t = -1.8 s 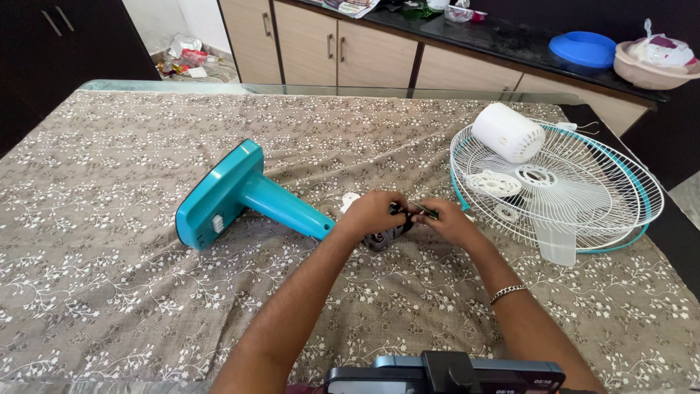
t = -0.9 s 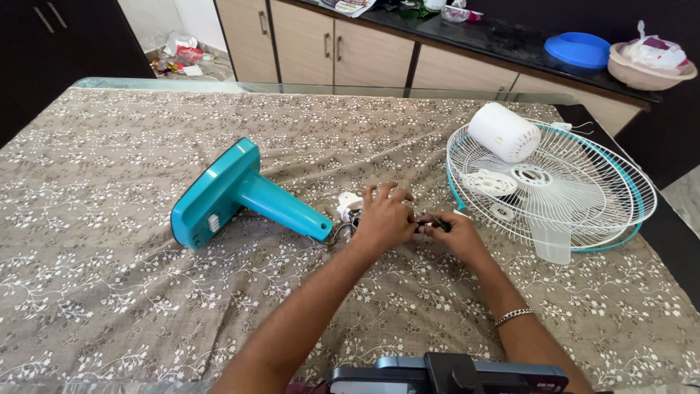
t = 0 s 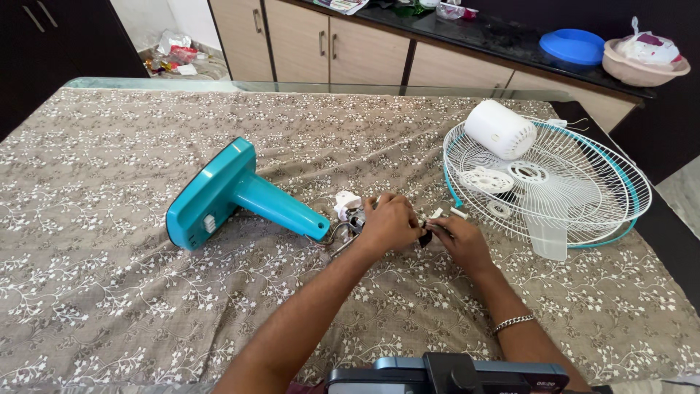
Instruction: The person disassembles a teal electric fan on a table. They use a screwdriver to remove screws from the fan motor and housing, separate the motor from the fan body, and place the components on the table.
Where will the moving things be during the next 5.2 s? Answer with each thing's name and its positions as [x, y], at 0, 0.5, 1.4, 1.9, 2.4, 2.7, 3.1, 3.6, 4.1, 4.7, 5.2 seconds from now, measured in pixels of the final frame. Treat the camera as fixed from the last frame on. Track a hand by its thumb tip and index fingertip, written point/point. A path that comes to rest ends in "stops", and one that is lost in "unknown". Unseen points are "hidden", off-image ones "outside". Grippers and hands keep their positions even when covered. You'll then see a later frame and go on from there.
metal fan motor with white bracket: [371, 222] [370, 223] [368, 218] [370, 217] [372, 216] [368, 216] [366, 216] [363, 220] [363, 219] [357, 213] [361, 213]
green-handled screwdriver: [440, 228] [439, 227] [441, 200] [446, 197] [472, 214] [457, 231] [450, 204] [398, 216] [396, 218] [409, 225] [411, 220]
black gearbox cover: [424, 238] [418, 238] [414, 212] [421, 206] [453, 221] [451, 228] stops
left hand: [420, 236]/[412, 231] [416, 232]/[411, 228] [412, 214]/[404, 211] [412, 204]/[407, 201] [400, 234]/[399, 197] [388, 242]/[391, 204] [383, 238]/[383, 196] [385, 232]/[373, 189] [385, 230]/[373, 190] [381, 220]/[359, 189] [385, 225]/[391, 186]
right hand: [433, 230]/[433, 221] [428, 235]/[429, 225] [434, 207]/[434, 204] [431, 204]/[428, 196] [469, 221]/[463, 213] [451, 235]/[455, 226] [438, 200]/[437, 213] [387, 214]/[392, 217] [391, 218]/[396, 225] [403, 222]/[407, 230] [402, 218]/[399, 214]

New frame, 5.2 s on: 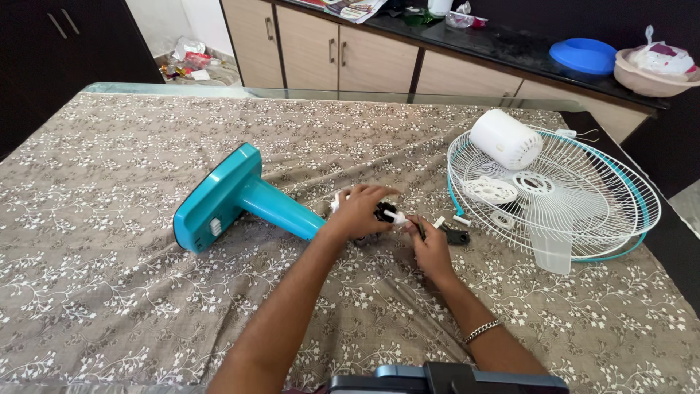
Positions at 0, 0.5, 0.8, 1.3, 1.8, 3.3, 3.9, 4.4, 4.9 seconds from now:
teal fan base with stand: [236, 197] [236, 197] [236, 197] [236, 197] [236, 197] [236, 197] [236, 197] [238, 198] [232, 182]
green-handled screwdriver: [417, 227] [420, 227] [444, 230] [426, 243] [448, 206] [430, 196] [413, 218] stops
white plastic gear shaft: [397, 217] [395, 223] [440, 211] [414, 218] [447, 202] hidden [436, 207] stops
left hand: [390, 231]/[398, 192] [395, 232]/[399, 217] [392, 227]/[388, 209] [406, 224]/[409, 207] [398, 226]/[394, 194] [392, 233]/[391, 198] [345, 214]/[328, 188] [302, 206]/[255, 211] [283, 208]/[245, 191]
right hand: [408, 225]/[405, 220] [409, 224]/[404, 222] [460, 208]/[446, 207] [432, 213]/[415, 219] [433, 204]/[439, 206] [416, 200]/[415, 206] [404, 221]/[403, 224] [403, 225]/[403, 227] [401, 226]/[401, 228]

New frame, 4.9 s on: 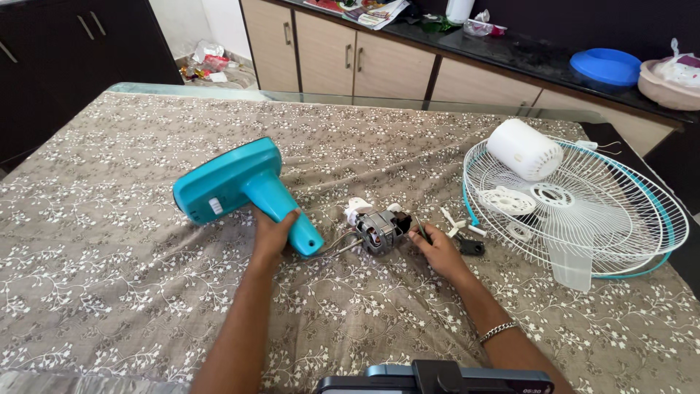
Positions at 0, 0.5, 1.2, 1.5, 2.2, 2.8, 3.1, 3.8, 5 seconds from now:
metal fan motor with white bracket: [377, 230] [377, 230] [382, 227] [383, 230] [362, 236] [362, 237] [363, 238] [366, 229] [371, 238]
green-handled screwdriver: [422, 231] [429, 228] [428, 230] [424, 234] [408, 252] [409, 243] [410, 237] stops
left hand: [295, 213]/[258, 195] [335, 215]/[303, 188] [391, 253]/[374, 208] [383, 261]/[382, 207] [347, 260]/[372, 223] [345, 261]/[371, 224] [350, 264]/[373, 222] [361, 243]/[375, 229] [367, 268]/[361, 217]
right hand: [412, 234]/[411, 236] [424, 224]/[419, 236] [415, 229]/[415, 229] [405, 236]/[416, 216] [395, 260]/[391, 247] [396, 248]/[395, 241] [403, 239]/[398, 244] [396, 244]/[396, 226] [399, 242]/[400, 229]

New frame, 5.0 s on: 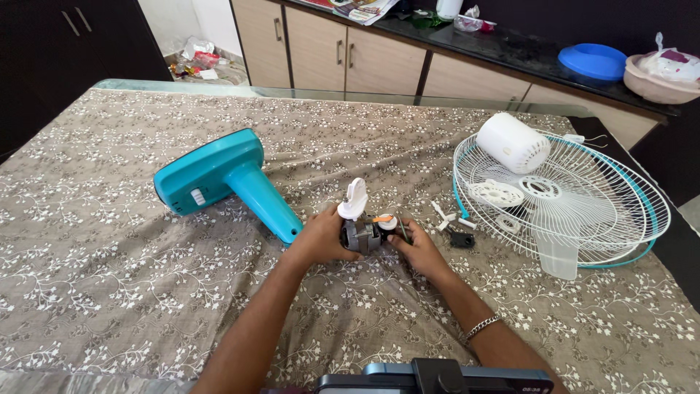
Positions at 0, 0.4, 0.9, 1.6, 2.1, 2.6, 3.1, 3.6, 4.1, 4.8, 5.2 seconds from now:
metal fan motor with white bracket: [362, 233] [358, 224] [353, 216] [352, 227] [356, 237] [351, 223] stops
green-handled screwdriver: [404, 230] [404, 229] [403, 224] [400, 245] [393, 256] [393, 249] [395, 247] [393, 248] [393, 248] [389, 237] [390, 231]
left hand: [358, 263]/[352, 212] [351, 254]/[345, 204] [341, 238]/[352, 210] [322, 244]/[355, 221] [380, 247]/[382, 208] [373, 220]/[371, 198] [375, 222]/[371, 200] [369, 226]/[371, 200] stops
right hand: [390, 237]/[391, 223] [391, 236]/[392, 219] [401, 230]/[394, 213] [407, 230]/[399, 221] [391, 256]/[382, 246] [393, 239]/[382, 243] [397, 234]/[384, 242] [395, 238]/[383, 243] [395, 238]/[382, 245] [391, 242]/[388, 239] [391, 235]/[392, 229]

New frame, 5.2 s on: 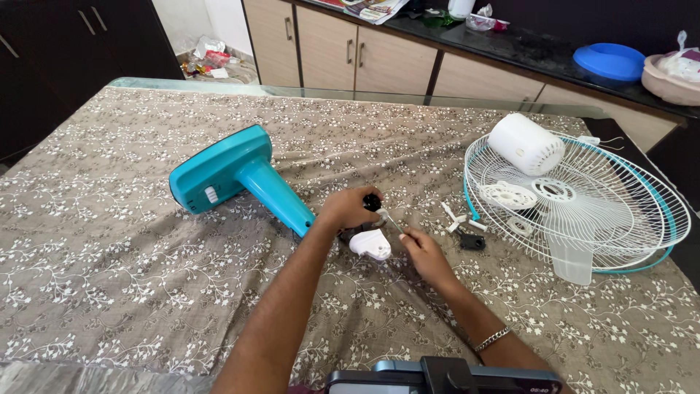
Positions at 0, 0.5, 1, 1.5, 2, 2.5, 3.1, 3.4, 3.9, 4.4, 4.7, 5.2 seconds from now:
green-handled screwdriver: [399, 230] [419, 223] [403, 227] [401, 234] [402, 230] [403, 232] [406, 238] [403, 234] [406, 235] [408, 237] [407, 232] [410, 230]
right hand: [401, 234]/[401, 228] [414, 228]/[417, 224] [409, 234]/[396, 237] [405, 237]/[393, 239] [407, 233]/[408, 238] [407, 232]/[405, 239] [401, 239]/[408, 241] [405, 237]/[400, 244] [404, 239]/[406, 238] [403, 239]/[408, 239] [407, 234]/[410, 228] [411, 236]/[423, 224]

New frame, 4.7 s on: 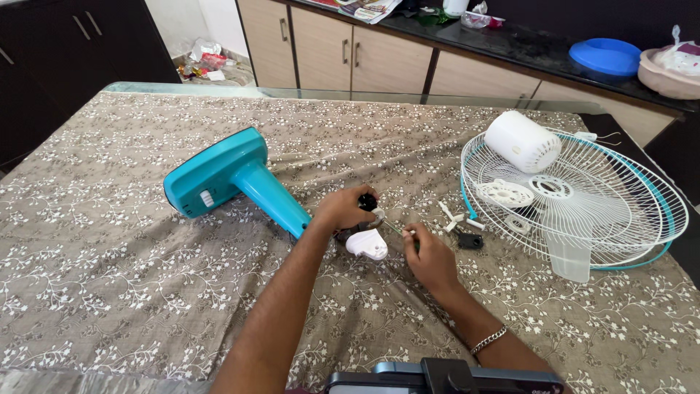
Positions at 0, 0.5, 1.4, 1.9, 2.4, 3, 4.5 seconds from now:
green-handled screwdriver: [405, 232] [408, 230] [406, 232] [407, 236] [405, 234] [409, 232] [393, 224]
right hand: [405, 235]/[408, 229] [409, 236]/[421, 224] [407, 241]/[414, 233] [406, 241]/[407, 234] [404, 234]/[409, 231] [399, 230]/[400, 234] [382, 228]/[386, 233]

